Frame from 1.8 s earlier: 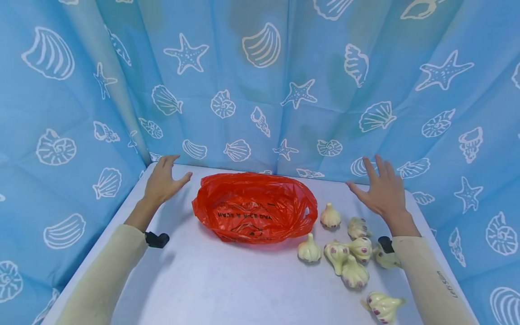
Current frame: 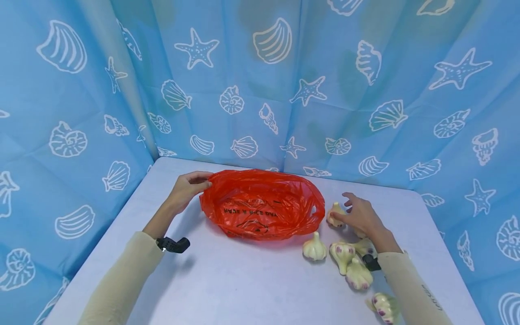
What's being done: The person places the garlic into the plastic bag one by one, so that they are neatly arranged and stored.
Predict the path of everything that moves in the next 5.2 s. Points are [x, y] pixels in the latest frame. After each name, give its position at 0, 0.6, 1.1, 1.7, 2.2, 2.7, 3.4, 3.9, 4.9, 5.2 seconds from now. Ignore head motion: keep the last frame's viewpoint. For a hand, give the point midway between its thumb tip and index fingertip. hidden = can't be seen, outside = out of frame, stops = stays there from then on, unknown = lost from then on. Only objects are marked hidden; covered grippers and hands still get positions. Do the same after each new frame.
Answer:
garlic bulb: [336, 217] [335, 216] [336, 215] [336, 214] [336, 213] [337, 214] [337, 215] [337, 214] [334, 192] [328, 182]
right hand: [337, 204] [332, 212] [333, 212] [333, 212] [333, 211] [334, 212] [335, 213] [335, 213] [331, 193] [327, 182]

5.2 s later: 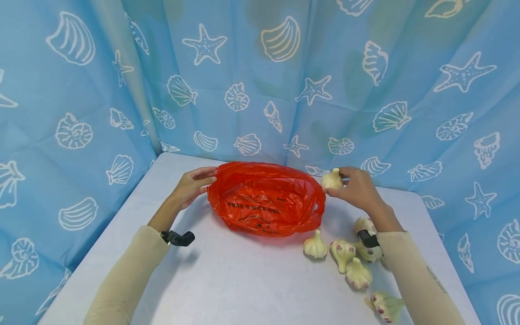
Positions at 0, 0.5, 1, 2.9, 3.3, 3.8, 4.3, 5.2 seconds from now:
garlic bulb: [331, 181] [312, 169] [280, 174] hidden [241, 185] [241, 188] [241, 187] [243, 192]
right hand: [330, 181] [312, 172] [280, 176] unknown

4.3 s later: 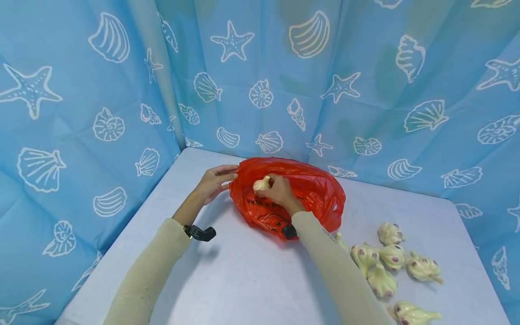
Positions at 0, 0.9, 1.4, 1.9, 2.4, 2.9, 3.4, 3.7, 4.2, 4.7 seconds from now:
garlic bulb: [423, 268] [423, 268] [423, 268] [423, 268] [423, 268] [423, 268] [423, 268] [427, 266] [427, 267] [434, 260]
right hand: [263, 186] [269, 172] [298, 159] [355, 167] [399, 201] [413, 231] [419, 252] [421, 259] [422, 261] [423, 255]

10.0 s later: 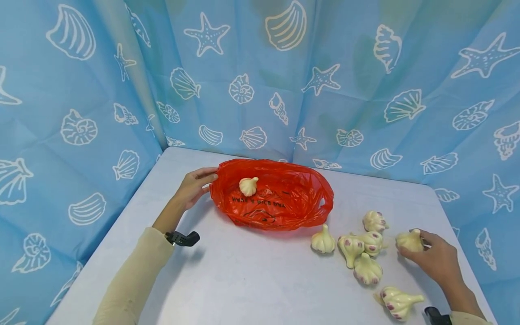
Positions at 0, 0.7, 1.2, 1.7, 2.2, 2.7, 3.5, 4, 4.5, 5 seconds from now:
garlic bulb: [409, 241] [413, 230] [399, 204] [371, 179] [337, 166] [308, 162] [277, 177] [267, 182] [265, 184] [264, 185]
right hand: [406, 240] [409, 228] [395, 203] [367, 179] [334, 167] [307, 163] [278, 176] [268, 181] [266, 183] [265, 186]

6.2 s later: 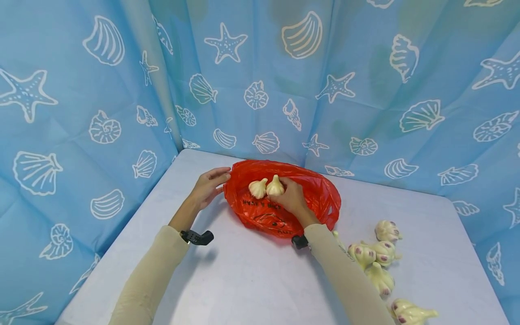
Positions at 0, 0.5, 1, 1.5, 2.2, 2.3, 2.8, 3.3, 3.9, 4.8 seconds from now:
right hand: [275, 186] [277, 182] [283, 168] [320, 155] [371, 175] [375, 179] [387, 201] [389, 215] [388, 226] [397, 218]

